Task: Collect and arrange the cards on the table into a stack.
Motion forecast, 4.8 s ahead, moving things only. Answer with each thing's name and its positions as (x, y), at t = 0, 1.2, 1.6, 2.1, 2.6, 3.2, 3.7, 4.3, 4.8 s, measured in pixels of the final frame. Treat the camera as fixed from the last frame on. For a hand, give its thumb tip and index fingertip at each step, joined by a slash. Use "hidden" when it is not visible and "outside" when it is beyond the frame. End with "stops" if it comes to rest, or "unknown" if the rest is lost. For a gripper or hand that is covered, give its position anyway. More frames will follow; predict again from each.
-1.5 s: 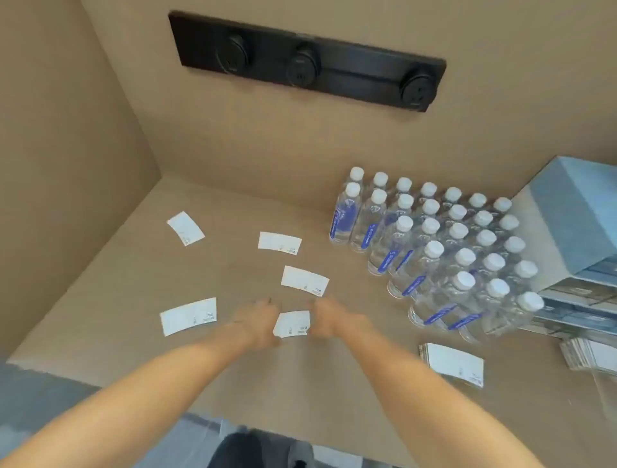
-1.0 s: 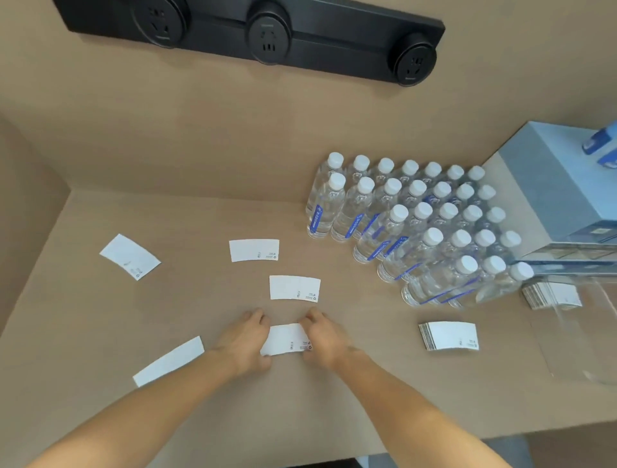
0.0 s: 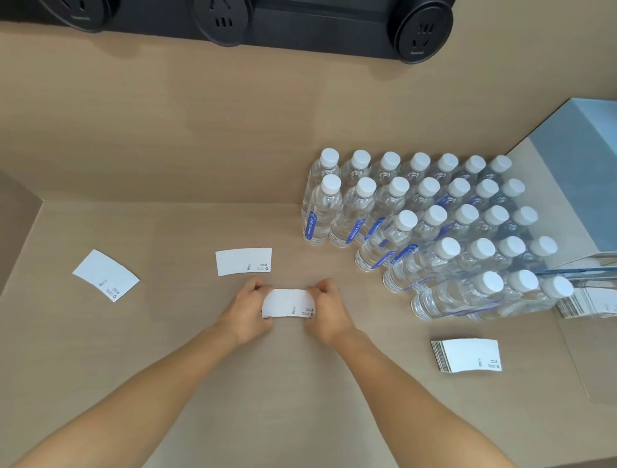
white card stack: (244, 261) (244, 261) (241, 260) (244, 263) (262, 269) (295, 299) (291, 303) (289, 306) (287, 306)
left hand: (268, 316)/(274, 295) (243, 308)/(246, 283) (221, 270)/(224, 245) (225, 279)/(228, 257) (243, 284)/(243, 267) (277, 313)/(277, 289) (268, 313)/(272, 298) (263, 286)/(250, 292) (256, 278)/(258, 301)
right hand: (309, 313)/(307, 290) (297, 304)/(305, 281) (259, 265)/(255, 243) (265, 270)/(261, 249) (287, 279)/(282, 260) (319, 311)/(317, 293) (305, 305)/(305, 298) (315, 307)/(328, 292) (312, 306)/(309, 307)

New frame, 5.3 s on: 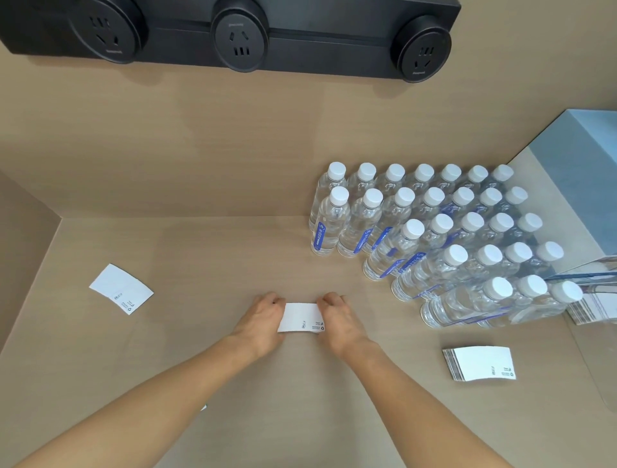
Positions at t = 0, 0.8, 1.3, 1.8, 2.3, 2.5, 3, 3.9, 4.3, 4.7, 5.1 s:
white card stack: (177, 413) (177, 413) (177, 413) (145, 431) (162, 419) (167, 424) (242, 366) (300, 315) (298, 320) stops
left hand: (278, 328)/(284, 306) (281, 333)/(279, 310) (221, 367)/(219, 336) outside/(85, 448) (142, 460)/(132, 425) (143, 454)/(132, 432) (221, 383)/(217, 356) (282, 324)/(281, 302) (278, 332)/(277, 312) (281, 309)/(269, 308) (271, 290)/(271, 309)
right hand: (325, 322)/(317, 306) (322, 333)/(320, 307) (278, 354)/(279, 329) (140, 428)/(139, 401) (197, 406)/(177, 389) (201, 410)/(184, 396) (268, 377)/(261, 346) (319, 329)/(321, 307) (319, 330)/(319, 311) (322, 319)/(329, 308) (331, 315)/(325, 319)

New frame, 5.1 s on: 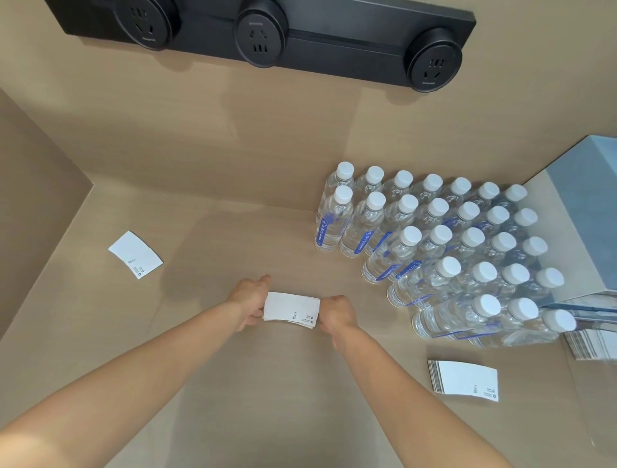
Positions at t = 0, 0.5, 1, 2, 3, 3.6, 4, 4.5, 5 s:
white card stack: (291, 309) (291, 308) (290, 310) (278, 307) (300, 310) (300, 310) (300, 310) hidden hidden
white card stack: (136, 255) (136, 255) (136, 255) (136, 255) (132, 253) (150, 276) (207, 292) (275, 299) (288, 308)
left hand: (268, 275)/(266, 294) (270, 315)/(271, 291) (262, 309)/(273, 300) (210, 307)/(208, 278) (105, 253)/(123, 229) (130, 289)/(128, 267) (187, 310)/(184, 287) (256, 312)/(254, 287) (266, 317)/(266, 296)
right hand: (322, 308)/(315, 311) (311, 320)/(314, 302) (317, 318)/(310, 297) (272, 300)/(281, 285) (129, 272)/(156, 251) (172, 288)/(178, 267) (238, 298)/(233, 279) (300, 312)/(300, 288) (315, 320)/(313, 304)

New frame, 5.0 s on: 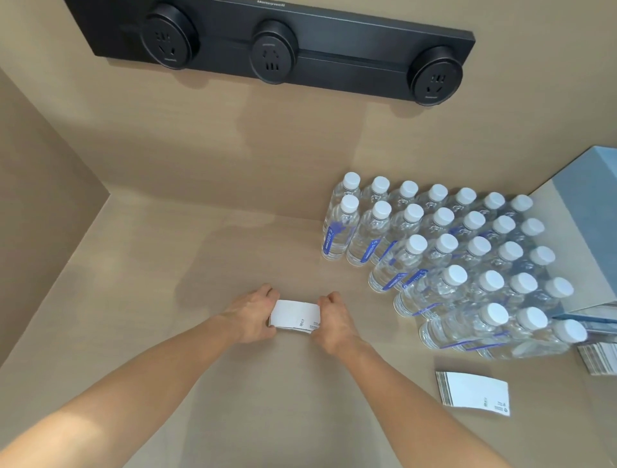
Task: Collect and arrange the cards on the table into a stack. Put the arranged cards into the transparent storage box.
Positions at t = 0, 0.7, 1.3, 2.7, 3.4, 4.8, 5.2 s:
white card stack: (295, 316) (295, 316) (298, 319) (385, 446) (487, 393) (475, 390) (486, 399)
left hand: (273, 324)/(273, 304) (274, 289)/(275, 302) (270, 321)/(277, 311) (354, 458)/(356, 427) (470, 407)/(465, 371) (456, 404)/(449, 377) (477, 368)/(448, 383)
right hand: (321, 328)/(320, 312) (323, 315)/(323, 316) (323, 330)/(317, 314) outside/(416, 455) (520, 420)/(513, 397) (510, 416)/(499, 394) (516, 406)/(513, 381)

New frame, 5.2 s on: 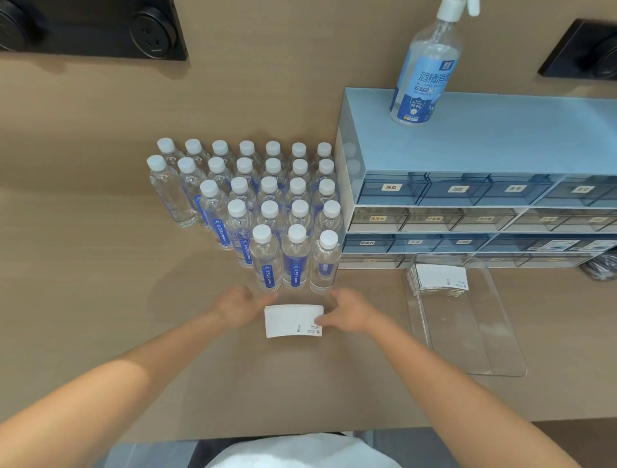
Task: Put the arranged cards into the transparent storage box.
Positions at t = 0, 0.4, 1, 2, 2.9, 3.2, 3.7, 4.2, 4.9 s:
white card stack: (293, 320) (293, 320) (289, 322) (290, 320) (353, 342) (428, 313) (489, 304) (454, 316) (450, 318)
left hand: (276, 291)/(253, 309) (260, 275)/(269, 319) (270, 280)/(273, 311) (272, 339)/(274, 311) (337, 355)/(338, 332) (404, 315)/(409, 300) (469, 317)/(464, 294) (440, 326)/(435, 304) (428, 321)/(428, 298)
right hand: (315, 321)/(326, 304) (313, 287)/(314, 303) (306, 298)/(306, 311) (310, 329)/(303, 309) (368, 366)/(367, 337) (444, 335)/(443, 307) (508, 323)/(500, 298) (473, 332)/(465, 307) (469, 326)/(450, 300)

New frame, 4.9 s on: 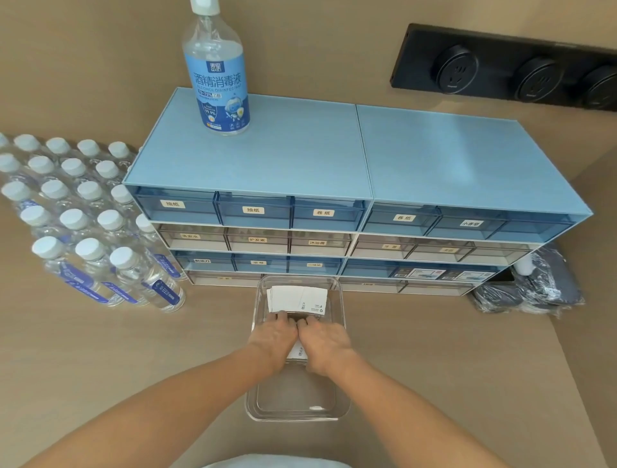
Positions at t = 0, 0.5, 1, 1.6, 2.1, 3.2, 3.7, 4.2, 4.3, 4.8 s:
left hand: (271, 350)/(283, 323) (278, 371)/(283, 331) (290, 300)/(294, 320) (287, 309)/(273, 319) (296, 349)/(282, 329) (271, 353)/(280, 333) (274, 354)/(281, 335) (277, 368)/(281, 344) (277, 369)/(281, 343) (291, 389)/(283, 342)
right hand: (314, 358)/(304, 327) (297, 374)/(307, 337) (315, 299)/(314, 311) (308, 316)/(313, 327) (304, 360)/(313, 330) (318, 358)/(309, 334) (323, 356)/(312, 336) (321, 369)/(312, 347) (322, 368)/(310, 345) (311, 394)/(312, 344)

